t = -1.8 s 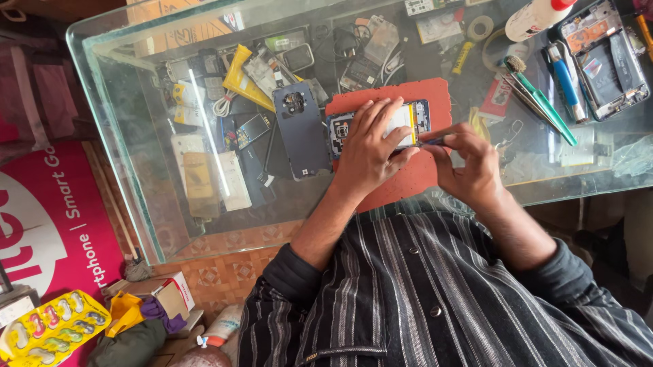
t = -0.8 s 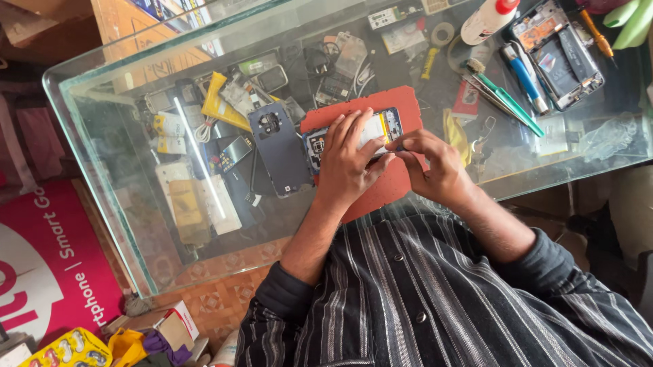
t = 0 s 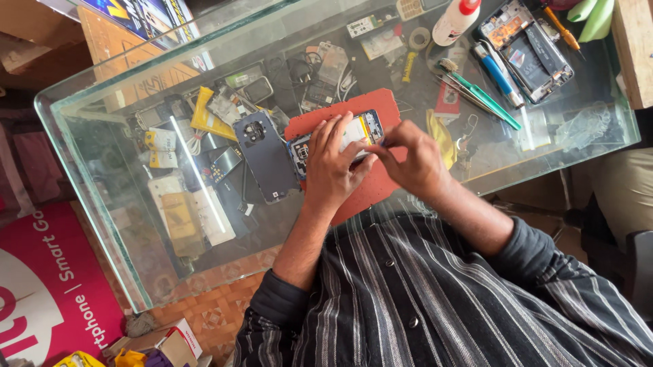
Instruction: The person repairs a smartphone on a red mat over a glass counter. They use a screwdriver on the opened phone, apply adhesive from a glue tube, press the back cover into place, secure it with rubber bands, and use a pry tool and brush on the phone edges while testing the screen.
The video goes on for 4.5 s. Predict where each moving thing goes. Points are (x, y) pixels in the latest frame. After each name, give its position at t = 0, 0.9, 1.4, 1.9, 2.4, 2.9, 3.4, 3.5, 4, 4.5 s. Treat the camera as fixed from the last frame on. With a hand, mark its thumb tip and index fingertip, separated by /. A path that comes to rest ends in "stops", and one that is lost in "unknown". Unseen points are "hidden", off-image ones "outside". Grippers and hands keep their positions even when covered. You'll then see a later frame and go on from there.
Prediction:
smartphone: (337, 142) (330, 140) (365, 84) (365, 84) (365, 84) (365, 84) (365, 84) (365, 84) (365, 84) (436, 68)
grey phone back cover: (266, 155) (266, 155) (266, 155) (281, 103) (271, 114) (376, 101) stops
blue precision screwdriver: (382, 146) (443, 23) stops
red and white glue tube: hidden hidden hidden hidden (458, 92) (511, 146) (429, 117) (423, 113) (428, 79) (437, 72)
small white glue cap: hidden hidden hidden hidden hidden (480, 172) (383, 131) (375, 130) (350, 103) (381, 102)
left hand: (371, 156)/(361, 140) (359, 148)/(355, 137) (284, 166)/(272, 153) (305, 109)/(252, 106) (273, 125)/(268, 105) (348, 122)/(317, 111) (379, 136)/(376, 126) (376, 128)/(370, 131) (344, 97)/(356, 115) (373, 98)/(379, 92)
right hand: (372, 145)/(389, 126) (436, 146)/(436, 137) (412, 85)/(424, 97) (446, 27)/(440, 30) (469, 71)/(453, 60) (523, 124)/(510, 122) (444, 120)/(425, 110) (440, 119)/(423, 104) (443, 89)/(431, 66) (446, 80)/(441, 62)

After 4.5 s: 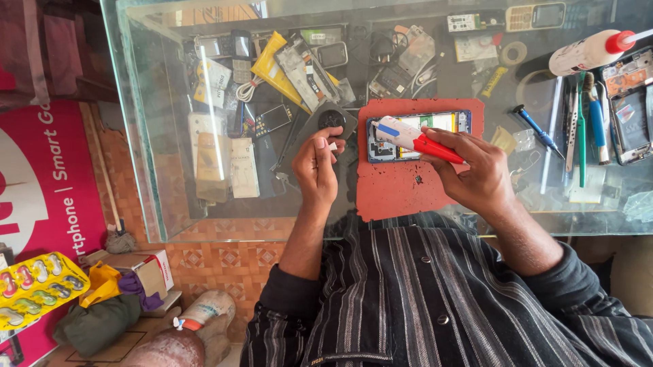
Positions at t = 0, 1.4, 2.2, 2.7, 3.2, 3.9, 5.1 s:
smartphone: (419, 134) (464, 128) (485, 120) (506, 116) (514, 115) (520, 111) (556, 100)
red and white glue tube: (418, 141) (459, 167) (497, 170) (527, 169) (556, 170) (595, 171) (641, 149)
small white glue cap: (333, 147) (403, 144) (419, 138) (434, 135) (438, 133) (442, 130) (467, 122)
left hand: (321, 138)/(336, 130) (399, 134)/(412, 130) (415, 126)/(427, 123) (429, 124)/(441, 120) (434, 121)/(446, 118) (438, 118)/(450, 116) (464, 108)/(473, 109)
right hand: (427, 156)/(429, 129) (471, 181)/(471, 160) (505, 183)/(511, 167) (531, 183)/(543, 167) (561, 184)/(572, 170) (597, 182)/(612, 171) (642, 164)/outside

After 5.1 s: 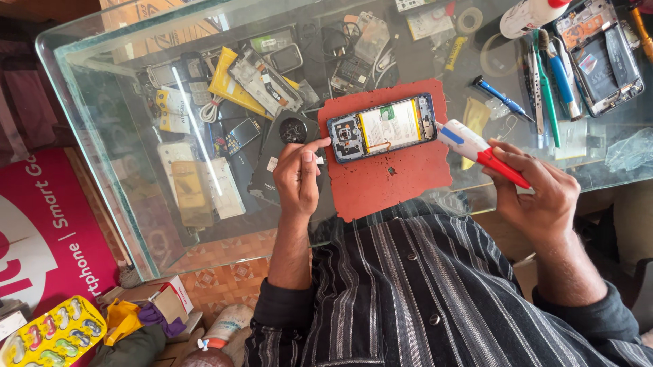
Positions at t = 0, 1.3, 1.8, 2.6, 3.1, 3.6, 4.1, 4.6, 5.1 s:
smartphone: (383, 127) (389, 100) (386, 84) (378, 97) (372, 99) (374, 97) (387, 75) stops
red and white glue tube: (483, 153) (455, 139) (388, 122) (419, 121) (438, 121) (467, 118) (488, 142) (378, 182) (395, 170)
small white glue cap: (319, 160) (322, 150) (327, 145) (320, 149) (315, 151) (310, 152) (302, 150) (376, 152) (477, 154)
left hand: (309, 149)/(324, 144) (311, 139)/(328, 131) (318, 130)/(333, 125) (310, 135)/(327, 132) (304, 138)/(320, 132) (298, 139)/(316, 133) (293, 144)/(306, 140) (370, 153)/(386, 156) (430, 194)/(400, 142)
right hand: (488, 166)/(496, 154) (461, 152)/(471, 132) (400, 143)/(404, 117) (426, 134)/(434, 118) (447, 134)/(455, 115) (480, 130)/(482, 110) (496, 153)/(504, 133) (397, 212)/(394, 194) (476, 155)/(476, 127)

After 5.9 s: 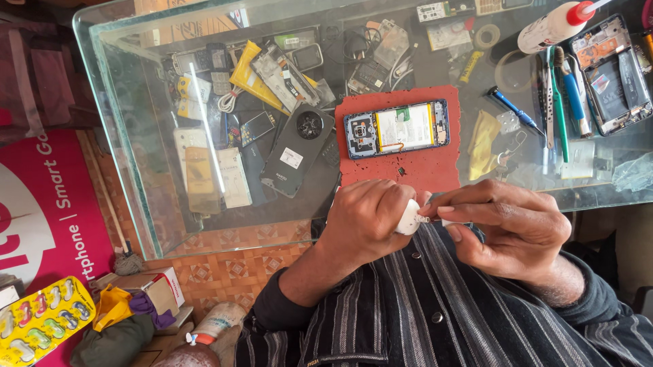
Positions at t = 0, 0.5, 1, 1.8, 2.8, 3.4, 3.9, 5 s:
smartphone: (397, 128) (397, 128) (397, 128) (397, 128) (397, 128) (397, 128) (397, 128) (461, 139)
grey phone back cover: (297, 150) (297, 150) (297, 150) (297, 150) (314, 158) (320, 157) (403, 158) (445, 137)
red and white glue tube: (406, 216) (402, 215) (368, 205) (501, 278) (536, 134) stops
small white glue cap: (451, 221) (445, 220) (432, 211) (445, 256) (496, 111) stops
left hand: (410, 214)/(402, 199) (413, 205)/(399, 199) (406, 208)/(404, 194) (406, 211)/(399, 168) (332, 177)/(284, 154) (322, 166)/(320, 164) (411, 176)/(418, 186) (396, 163)/(394, 127)
right hand: (450, 218)/(444, 205) (447, 215)/(438, 204) (434, 222)/(447, 208) (512, 302)/(500, 285) (439, 228)/(437, 210) (401, 232)/(402, 189) (416, 192)/(413, 141) (455, 161)/(426, 135)

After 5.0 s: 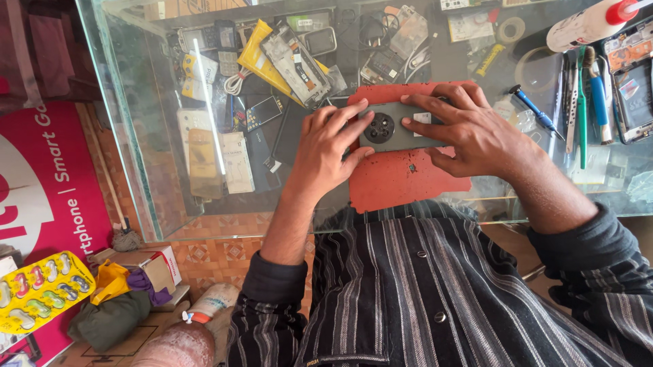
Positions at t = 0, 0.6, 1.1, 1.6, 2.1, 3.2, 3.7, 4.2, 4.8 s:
smartphone: (406, 124) (418, 120) (465, 195) (433, 162) (424, 158) (426, 180) (434, 178) (426, 178) (436, 192)
bunch of green rubber bands: hidden hidden hidden hidden hidden hidden (514, 271) (490, 203) (490, 203)
left hand: (371, 153)/(369, 115) (382, 148)/(381, 104) (402, 198)/(420, 179) (396, 165)/(410, 144) (400, 152)/(410, 131) (399, 176)/(410, 154) (373, 140)/(432, 145) (371, 138)/(433, 141) (393, 161)/(440, 156)
right hand: (430, 154)/(402, 124) (433, 139)/(408, 109) (453, 195)/(451, 178) (489, 231)/(515, 227) (547, 97)/(571, 61) (540, 123)/(556, 103) (490, 258)/(479, 246) (521, 153)/(517, 143) (471, 160)/(475, 155)

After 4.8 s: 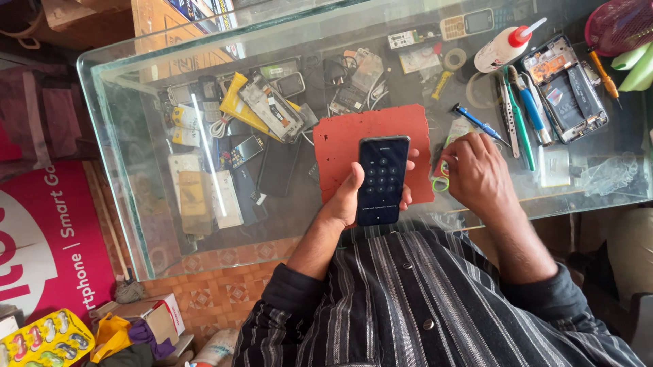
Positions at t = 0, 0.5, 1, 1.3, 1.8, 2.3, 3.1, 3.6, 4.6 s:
smartphone: (382, 180) (378, 180) (379, 180) (376, 180) (327, 183) (378, 179) (380, 200) (341, 173) (313, 183)
green rubber band: hidden hidden (419, 163) (413, 163) (428, 167) (370, 175) (396, 188) (340, 150) (309, 166)
left hand: (348, 163)/(408, 155) (341, 156)/(407, 161) (347, 178)/(410, 169) (350, 182)/(405, 173) (299, 161)/(362, 173) (378, 186)/(392, 179) (371, 182)/(403, 199) (302, 152)/(373, 156) (283, 183)/(338, 179)
right hand: (447, 159)/(449, 152) (455, 170)/(450, 166) (424, 163)/(431, 160) (422, 165)/(425, 157) (586, 154)/(550, 136) (431, 182)/(425, 168) (417, 181)/(410, 172) (431, 176)/(427, 173) (546, 151)/(549, 128)

